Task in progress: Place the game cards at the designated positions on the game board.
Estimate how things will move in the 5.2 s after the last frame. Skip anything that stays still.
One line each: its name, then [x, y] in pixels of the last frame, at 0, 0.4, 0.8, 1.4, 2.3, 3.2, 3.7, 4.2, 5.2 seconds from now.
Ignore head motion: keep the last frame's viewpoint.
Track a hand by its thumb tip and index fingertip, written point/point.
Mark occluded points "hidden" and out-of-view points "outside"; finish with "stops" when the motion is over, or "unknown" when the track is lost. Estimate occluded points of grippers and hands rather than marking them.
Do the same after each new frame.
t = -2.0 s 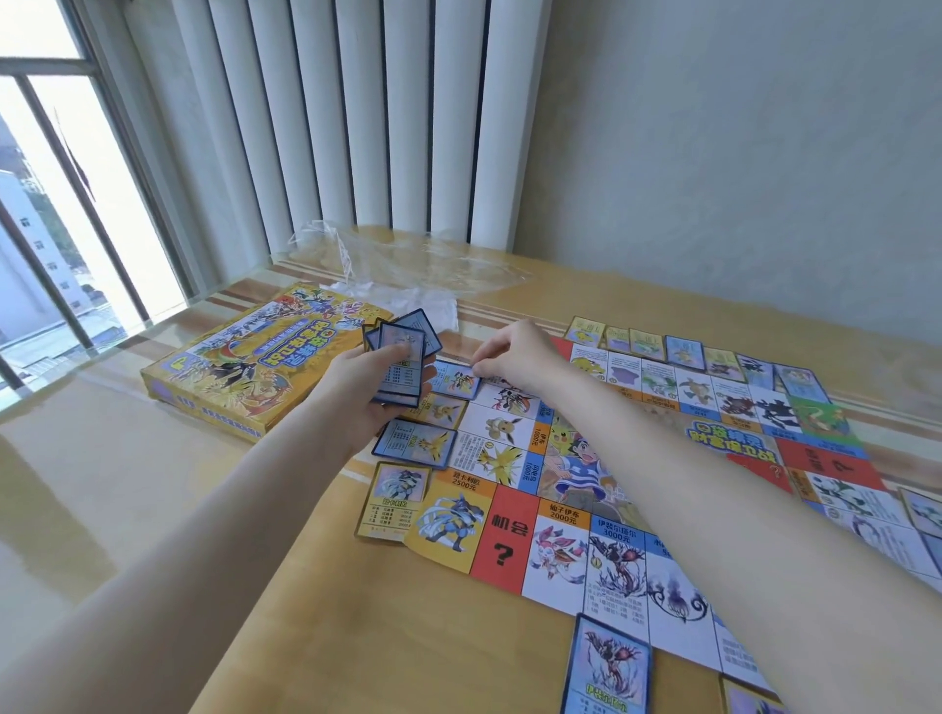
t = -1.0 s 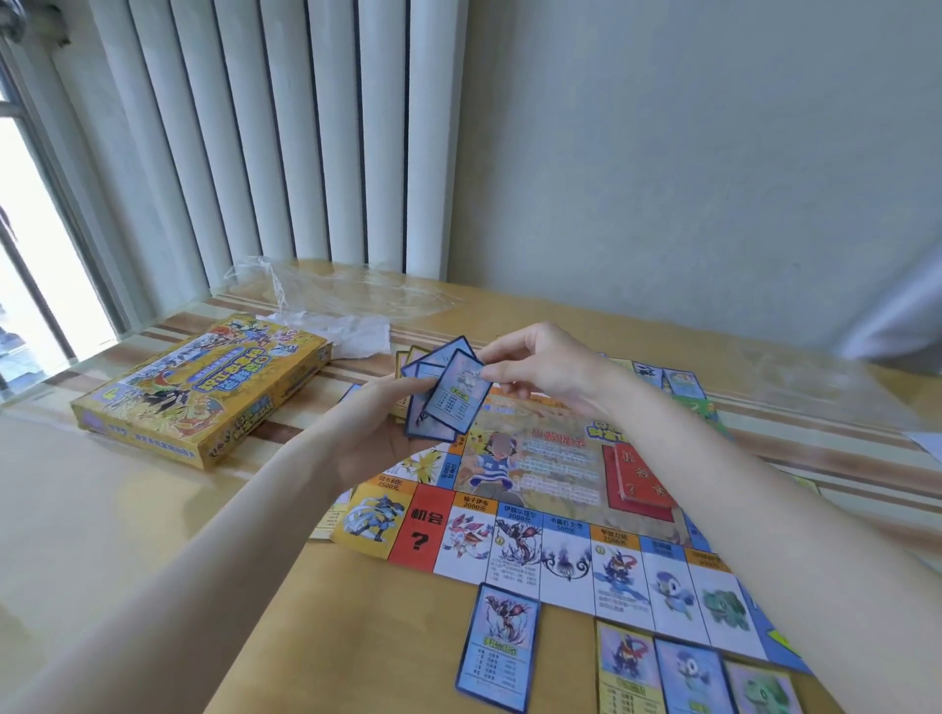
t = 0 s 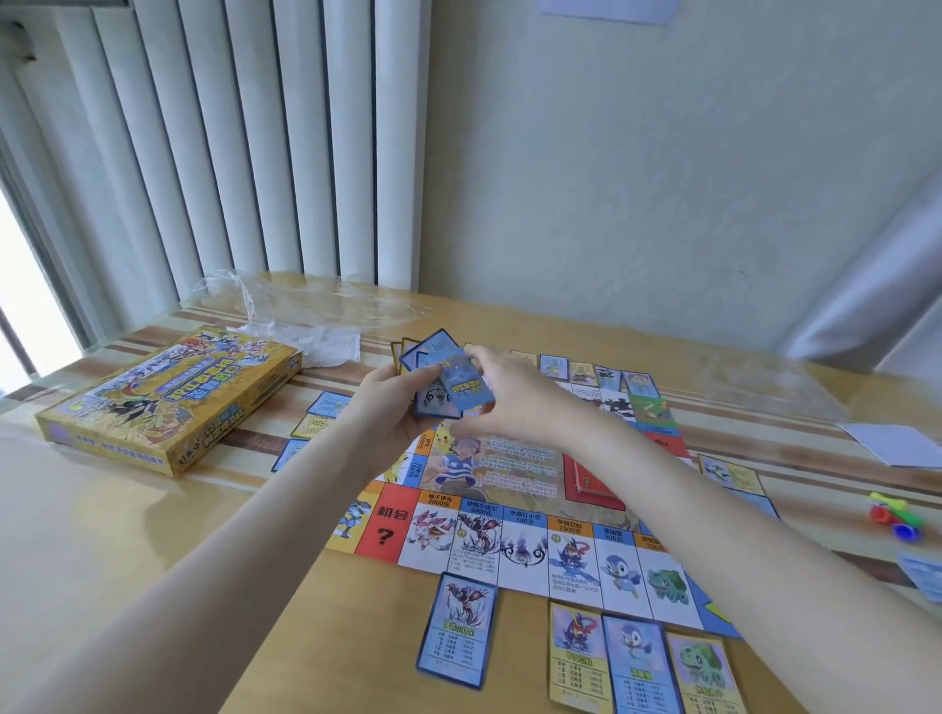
blue-bordered game card with pale figure: [467, 384] [460, 368] [458, 379] [451, 322] [377, 367] stops
blue game card with chandelier creature: [434, 395] [414, 391] [429, 394] [348, 335] [335, 357] [449, 350] [525, 578] [517, 649] [516, 641]
blue game card with orange creature: [436, 347] [417, 352] [446, 344] [357, 299] [344, 324] [353, 337] [445, 479] [475, 546] [475, 568]
yellow game card with red creature: hidden hidden hidden [320, 305] [311, 330] [333, 358] [406, 478] [427, 531] [431, 555]
yellow game card with pink creature: hidden hidden hidden [310, 312] [300, 335] [309, 329] [391, 442] [409, 493] [418, 512]
left hand: [443, 368]/[447, 367] [417, 373]/[424, 375] [441, 373]/[449, 372] [348, 319]/[358, 313] [340, 342]/[342, 341] [344, 328]/[364, 342] [430, 446]/[449, 464] [453, 497]/[469, 510] [463, 524]/[468, 536]
right hand: [443, 425]/[454, 360] [479, 373]/[476, 396] [474, 388]/[471, 404] [472, 320]/[470, 320] [401, 313]/[398, 324] [455, 331]/[440, 329] [537, 551]/[526, 529] [527, 620]/[523, 589] [519, 621]/[514, 583]

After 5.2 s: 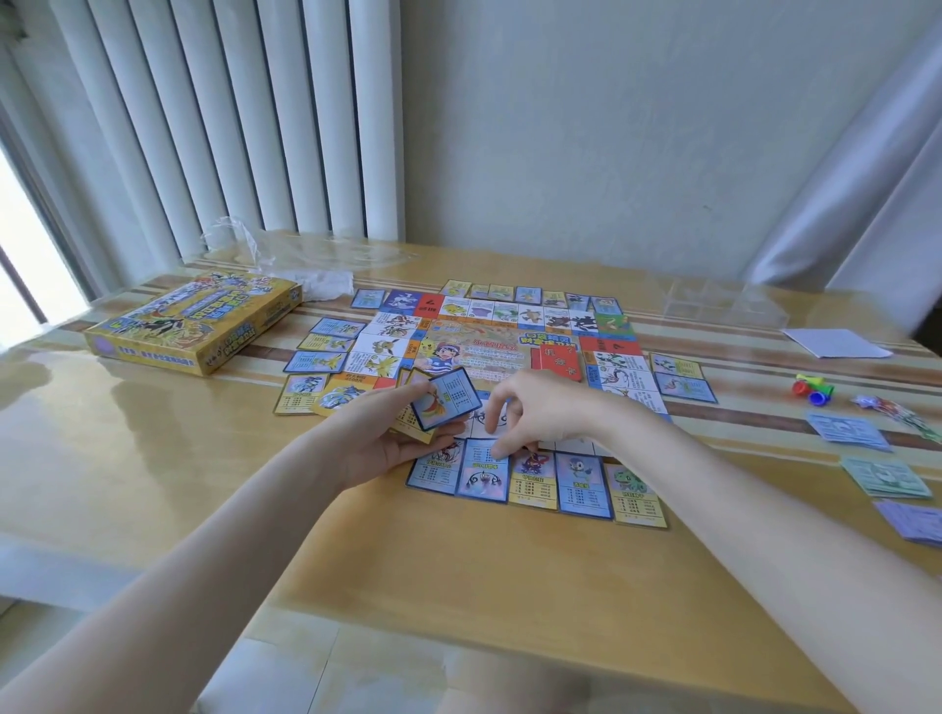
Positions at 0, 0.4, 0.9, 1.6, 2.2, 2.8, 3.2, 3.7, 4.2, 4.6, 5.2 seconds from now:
blue game card with orange creature: [445, 399] [437, 375] [454, 365] [702, 380] [732, 381] [697, 409] [703, 404] stops
yellow game card with red creature: [415, 412] [408, 393] [413, 383] [558, 368] [579, 368] [593, 372] [565, 372] [508, 364] [466, 358] [497, 309] [439, 353]
yellow game card with pink creature: [403, 380] [391, 360] [399, 351] [543, 342] [566, 343] [580, 343] [565, 334] [503, 327] [429, 350] [415, 338] [349, 338]
left hand: [440, 386]/[445, 399] [429, 365]/[440, 381] [440, 375]/[442, 369] [567, 351]/[591, 371] [590, 352]/[606, 368] [603, 355]/[619, 371] [572, 359]/[608, 356] [515, 337]/[547, 352] [450, 364]/[480, 348] [421, 367]/[459, 330] [343, 347]/[367, 344]
right hand: [486, 456]/[483, 433] [487, 375]/[495, 380] [474, 357]/[468, 348] [700, 380]/[687, 362] [721, 399]/[711, 367] [674, 404]/[696, 394] [609, 325]/[609, 342] [524, 348]/[528, 334] [474, 343]/[467, 325] [512, 294]/[492, 282] [453, 351]/[447, 334]

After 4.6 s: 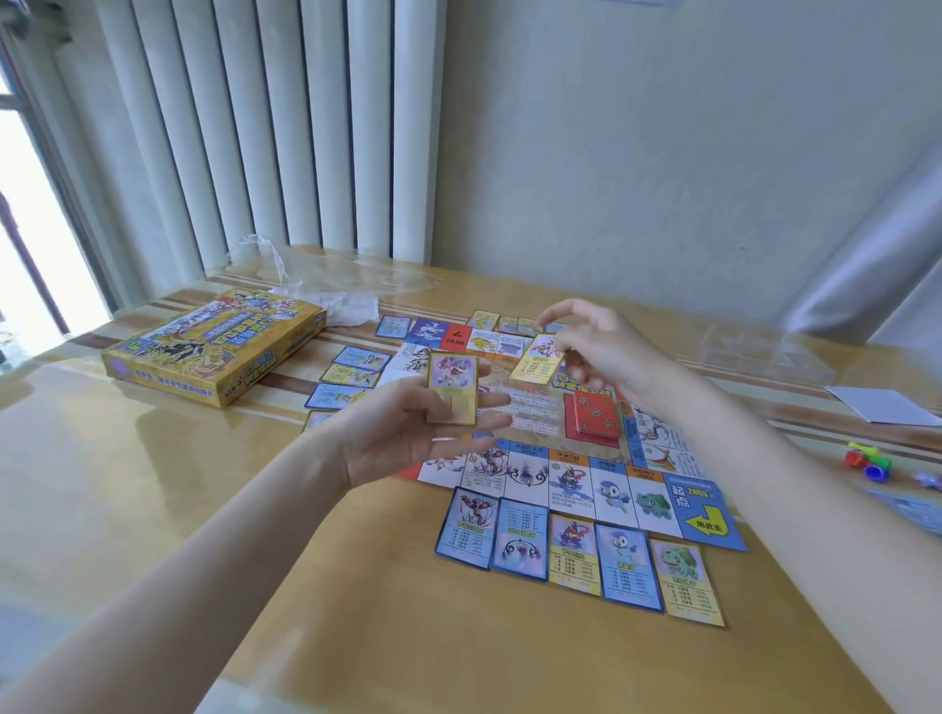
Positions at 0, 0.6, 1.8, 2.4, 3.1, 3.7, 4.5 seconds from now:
yellow game card with red creature: [539, 359] [475, 403] [450, 445] [471, 438] [471, 449] [479, 484] [491, 489]
yellow game card with pink creature: [452, 389] [382, 380] [455, 482] [464, 473] [483, 491] [442, 446] [418, 488]
left hand: [457, 421]/[499, 382] [373, 391]/[399, 388] [426, 487]/[452, 489] [436, 473]/[464, 481] [427, 493]/[448, 483] [434, 434]/[442, 425] [439, 482]/[465, 479]
right hand: [556, 344]/[536, 331] [490, 402]/[483, 382] [455, 439]/[442, 445] [462, 436]/[460, 432] [489, 449]/[474, 443] [469, 460]/[483, 442] [478, 474]/[485, 469]

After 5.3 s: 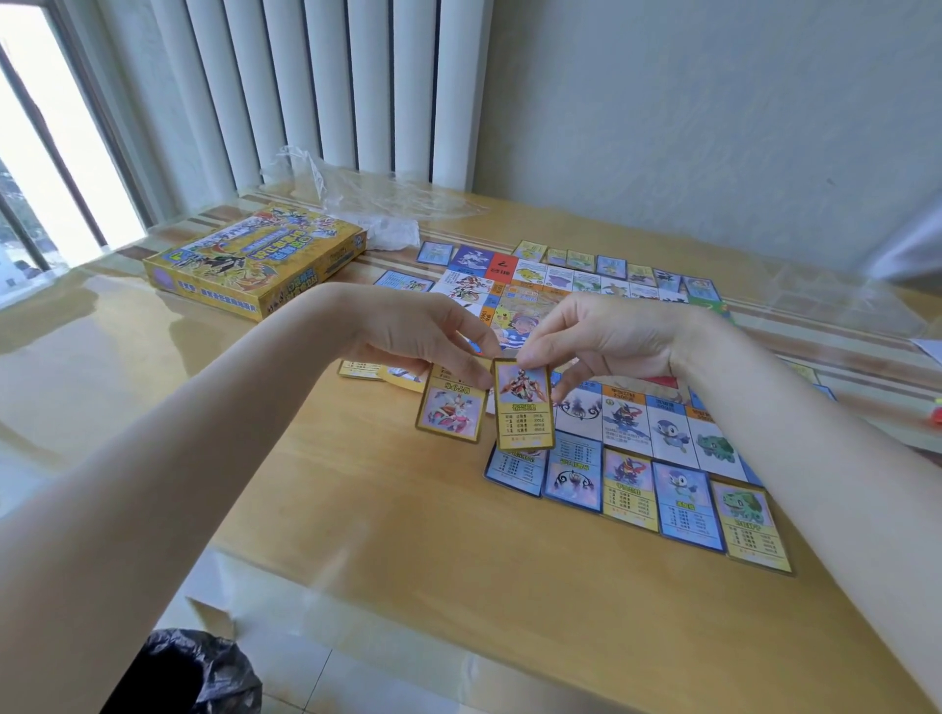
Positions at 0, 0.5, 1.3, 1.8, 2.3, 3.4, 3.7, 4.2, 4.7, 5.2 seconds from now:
yellow game card with red creature: [524, 403] [554, 420] [526, 333] [526, 333] [460, 243] [418, 266] stops
yellow game card with pink creature: [453, 399] [457, 406] [463, 415] [468, 443] stops
right hand: [520, 366]/[519, 385] [535, 378]/[548, 391] [541, 325]/[530, 302] [547, 323]/[543, 306] [477, 244]/[482, 236] [421, 266]/[425, 273] [405, 287]/[407, 280] [409, 381]/[404, 334] [428, 333]/[429, 312] [764, 349]/[748, 353]

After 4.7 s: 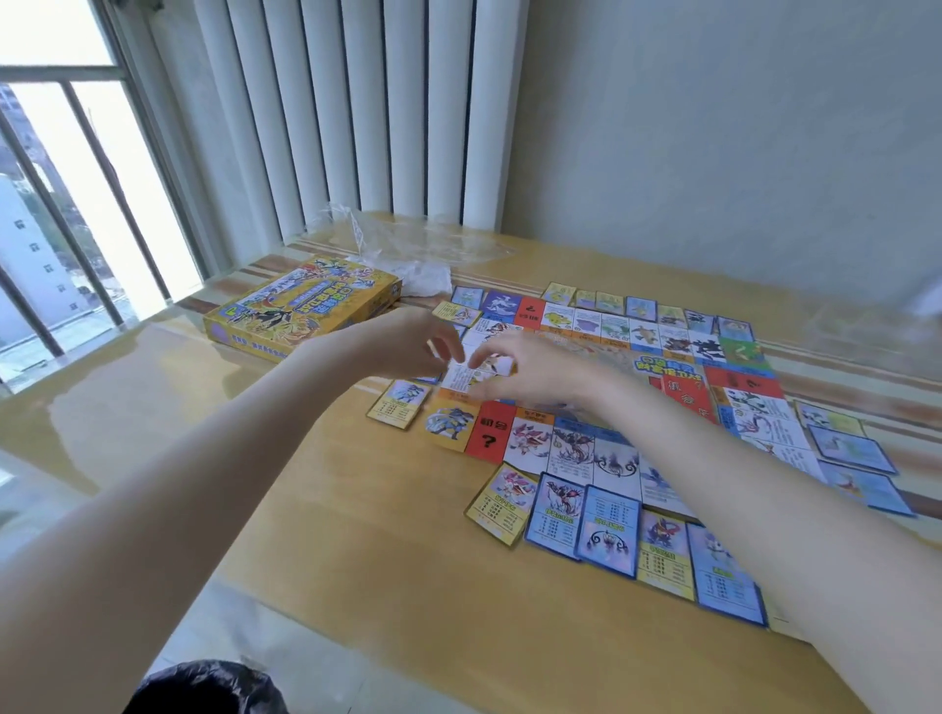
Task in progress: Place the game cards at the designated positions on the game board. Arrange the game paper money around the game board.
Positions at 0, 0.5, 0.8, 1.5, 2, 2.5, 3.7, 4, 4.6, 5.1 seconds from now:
stack of blue paper money: hidden hidden outside outside outside [872, 395] [595, 264] [590, 276] [512, 312] [344, 319]
left hand: [443, 365]/[464, 360] [729, 380]/[746, 390] [905, 445]/[927, 460] outside outside [893, 388]/[908, 394] [594, 258]/[608, 265] [586, 273]/[604, 278] [532, 302]/[536, 306] [352, 309]/[357, 307]
right hand: [462, 388]/[463, 364] [803, 405]/[786, 408] outside outside outside/[941, 383] outside [697, 277]/[683, 270] [686, 291]/[681, 292] [526, 311]/[548, 307] [379, 340]/[394, 340]

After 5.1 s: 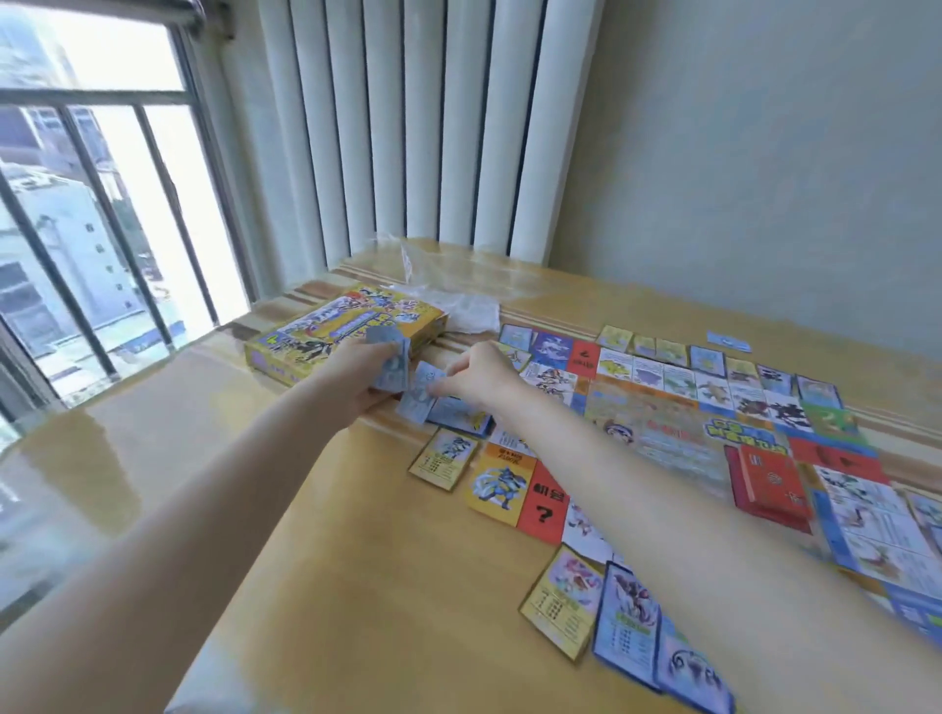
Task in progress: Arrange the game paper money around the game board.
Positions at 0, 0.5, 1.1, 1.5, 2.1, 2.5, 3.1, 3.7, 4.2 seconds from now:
stack of blue paper money: [389, 359] [388, 343] [590, 525] [574, 571] [790, 578] outside outside outside outside
blue paper banknote: [421, 392] [402, 401] [402, 401] [402, 401] [402, 401] hidden hidden hidden hidden
blue paper banknote: hidden hidden [634, 510] outside outside hidden hidden hidden hidden
left hand: [398, 349]/[404, 347] [401, 334]/[409, 336] [647, 549]/[636, 547] [626, 607]/[634, 625] [863, 623]/[858, 636] outside outside outside outside
right hand: [424, 385]/[440, 384] [417, 362]/[437, 359] [658, 565]/[652, 527] outside [883, 606]/[856, 580] outside outside outside outside

